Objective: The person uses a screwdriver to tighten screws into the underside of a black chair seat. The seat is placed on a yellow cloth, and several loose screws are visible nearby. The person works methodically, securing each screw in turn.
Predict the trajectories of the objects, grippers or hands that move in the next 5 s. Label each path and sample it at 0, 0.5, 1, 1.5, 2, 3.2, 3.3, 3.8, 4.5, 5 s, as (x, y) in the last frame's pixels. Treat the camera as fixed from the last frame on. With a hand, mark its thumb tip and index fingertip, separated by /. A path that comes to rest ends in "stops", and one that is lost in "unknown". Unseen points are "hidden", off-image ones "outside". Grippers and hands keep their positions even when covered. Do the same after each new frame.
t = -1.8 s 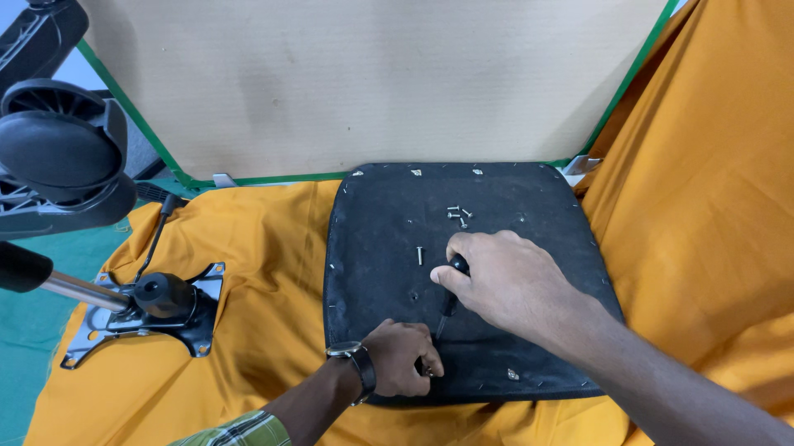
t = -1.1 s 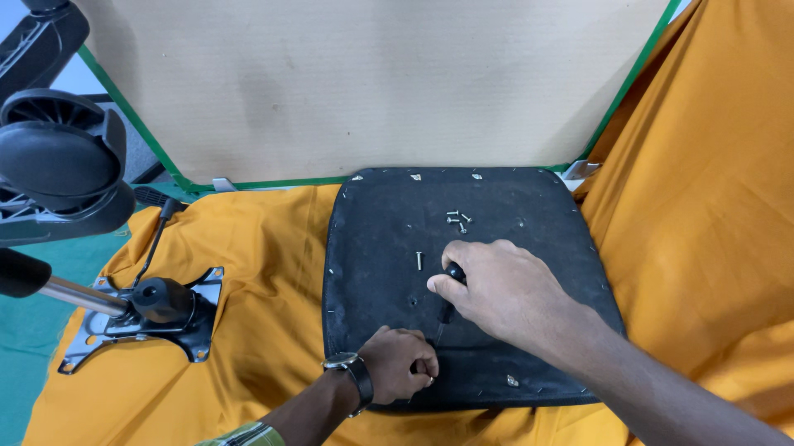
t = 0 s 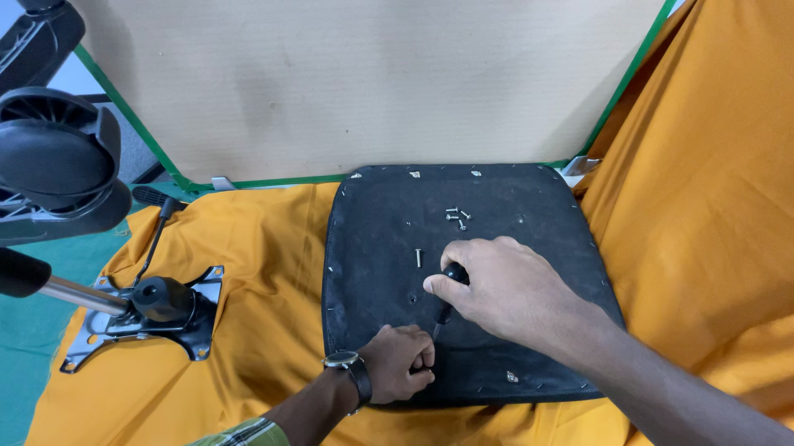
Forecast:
black-handled screwdriver: (445, 310) (446, 321) (441, 323) (439, 326) (439, 330) (442, 332) (447, 334) (439, 334) (442, 341) (438, 334)
left hand: (433, 379)/(426, 366) (432, 378)/(421, 370) (435, 376)/(419, 370) (433, 383)/(420, 374) (435, 384)/(418, 377) (428, 377)/(422, 373) (437, 382)/(418, 374) (429, 375)/(426, 371) (433, 378)/(419, 375) (436, 380)/(418, 379)
right hand: (435, 286)/(459, 288) (431, 294)/(463, 309) (428, 298)/(459, 313) (426, 302)/(461, 319) (416, 306)/(460, 313) (475, 330)/(435, 312) (472, 325)/(443, 301) (464, 339)/(434, 316) (436, 325)/(449, 315) (444, 323)/(461, 303)

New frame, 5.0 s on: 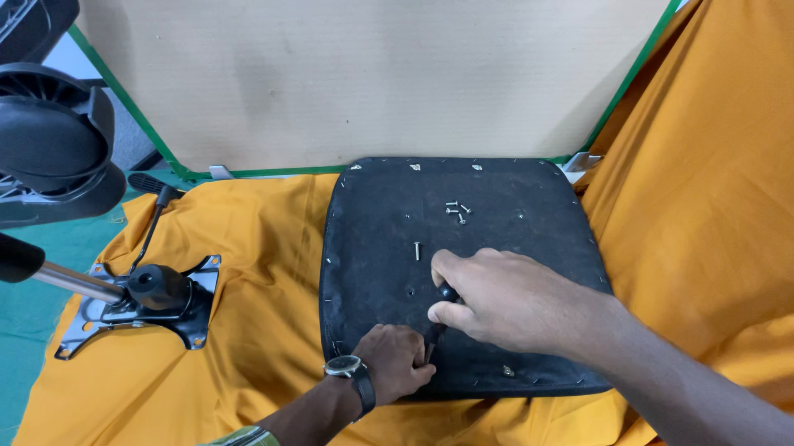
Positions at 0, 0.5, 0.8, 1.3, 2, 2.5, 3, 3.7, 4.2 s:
right hand: (443, 314)/(460, 295) (464, 326)/(431, 303) (438, 304)/(460, 284) (450, 313)/(463, 290) (458, 321)/(466, 298) (480, 317)/(439, 298) (419, 300)/(479, 306) (464, 320)/(432, 298) (417, 303)/(471, 305)

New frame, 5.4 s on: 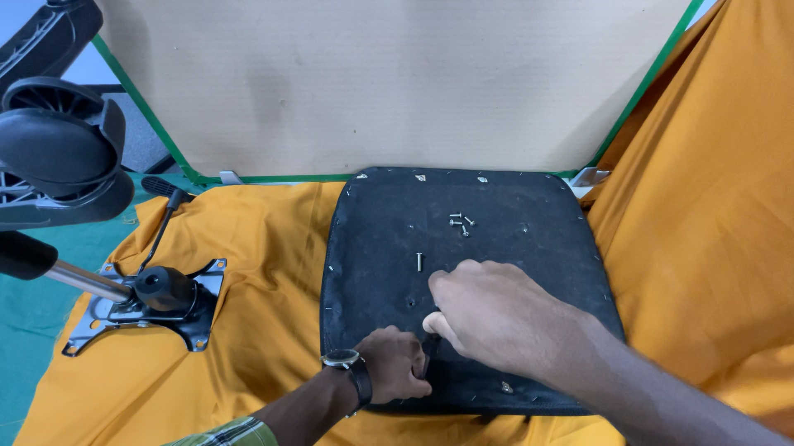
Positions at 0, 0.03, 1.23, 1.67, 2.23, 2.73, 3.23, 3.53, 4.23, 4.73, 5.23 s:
black-handled screwdriver: (432, 341) (433, 340) (439, 340) (440, 338) (441, 342) (439, 334) (440, 341) (444, 341) (440, 327) (436, 333) (439, 341)
right hand: (427, 328)/(462, 323) (427, 325)/(466, 326) (445, 325)/(447, 303) (426, 307)/(476, 324) (453, 328)/(451, 299) (448, 323)/(455, 313) (426, 307)/(477, 323) (422, 301)/(478, 328) (452, 316)/(426, 288) (428, 313)/(465, 317) (424, 297)/(481, 328)

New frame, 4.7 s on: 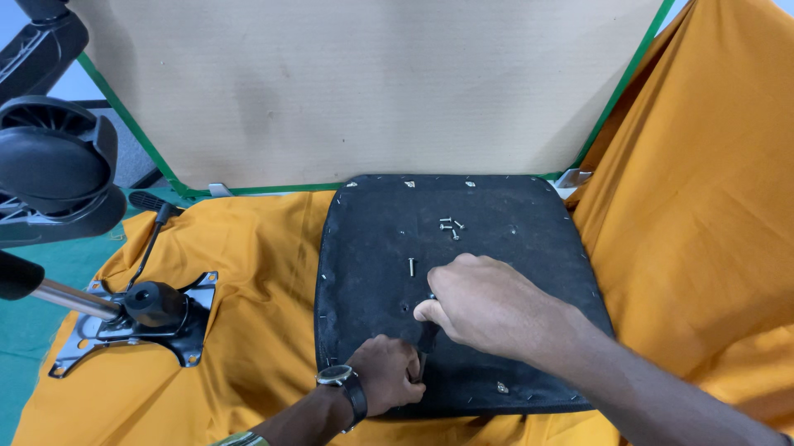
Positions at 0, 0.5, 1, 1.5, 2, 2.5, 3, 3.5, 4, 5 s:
left hand: (418, 388)/(409, 384) (427, 392)/(407, 388) (420, 387)/(419, 381) (415, 408)/(410, 377) (424, 399)/(414, 376) (417, 381)/(419, 377) (417, 381)/(421, 372) (425, 388)/(416, 373) (426, 384)/(417, 377) (426, 381)/(417, 345)
right hand: (419, 315)/(456, 318) (415, 300)/(472, 328) (438, 333)/(428, 307) (425, 329)/(434, 300) (412, 311)/(473, 330) (421, 321)/(424, 294) (427, 327)/(419, 298) (416, 319)/(455, 320) (409, 309)/(459, 336) (416, 304)/(451, 302)

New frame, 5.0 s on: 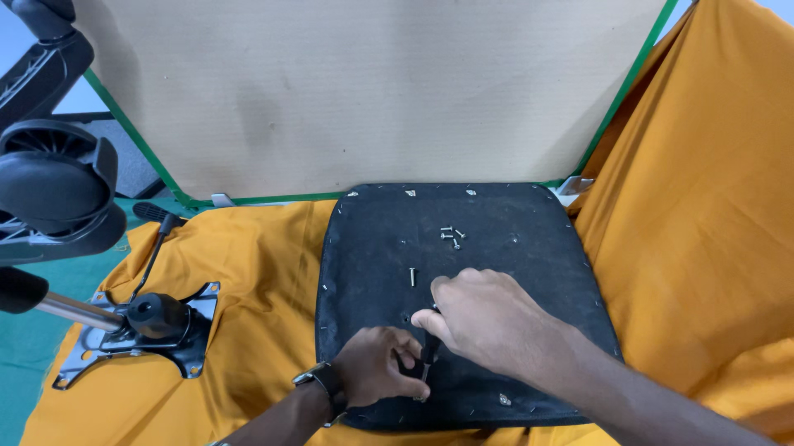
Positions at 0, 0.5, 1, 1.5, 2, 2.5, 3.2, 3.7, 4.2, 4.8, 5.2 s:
left hand: (426, 395)/(417, 357) (445, 358)/(426, 340) (428, 359)/(425, 308) (422, 366)/(406, 361) (438, 373)/(418, 356) (434, 366)/(430, 360) (427, 362)/(422, 356) (440, 371)/(423, 355) (440, 361)/(417, 354) (435, 371)/(407, 356) (434, 360)/(413, 351)
right hand: (414, 318)/(450, 314) (416, 308)/(471, 325) (431, 339)/(427, 327) (408, 333)/(435, 330) (404, 317)/(455, 342) (441, 336)/(423, 305) (423, 321)/(453, 320) (434, 309)/(474, 325) (419, 310)/(449, 316) (417, 330)/(427, 302) (404, 328)/(431, 327)

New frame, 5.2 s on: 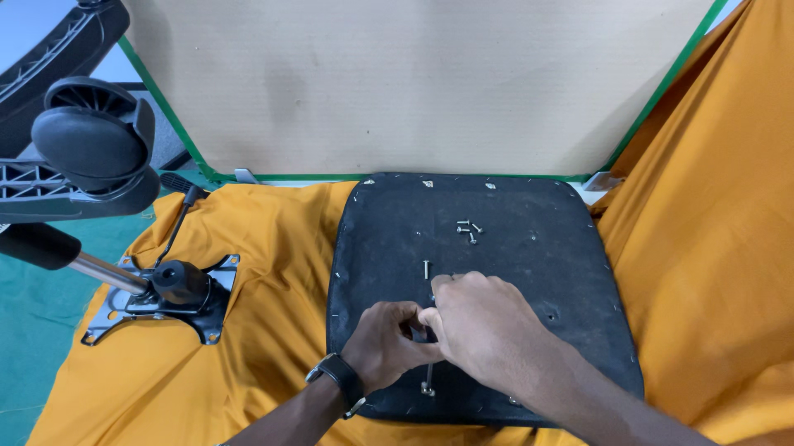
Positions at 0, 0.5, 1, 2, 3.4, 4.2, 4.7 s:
left hand: (448, 351)/(427, 340) (457, 355)/(431, 340) (442, 353)/(446, 344) (449, 363)/(442, 353) (438, 358)/(445, 352) (440, 356)/(424, 346) (448, 357)/(423, 345)
right hand: (421, 317)/(448, 318) (429, 306)/(474, 329) (447, 323)/(429, 292) (413, 325)/(446, 315) (465, 326)/(444, 304) (426, 308)/(458, 326) (429, 305)/(462, 295)

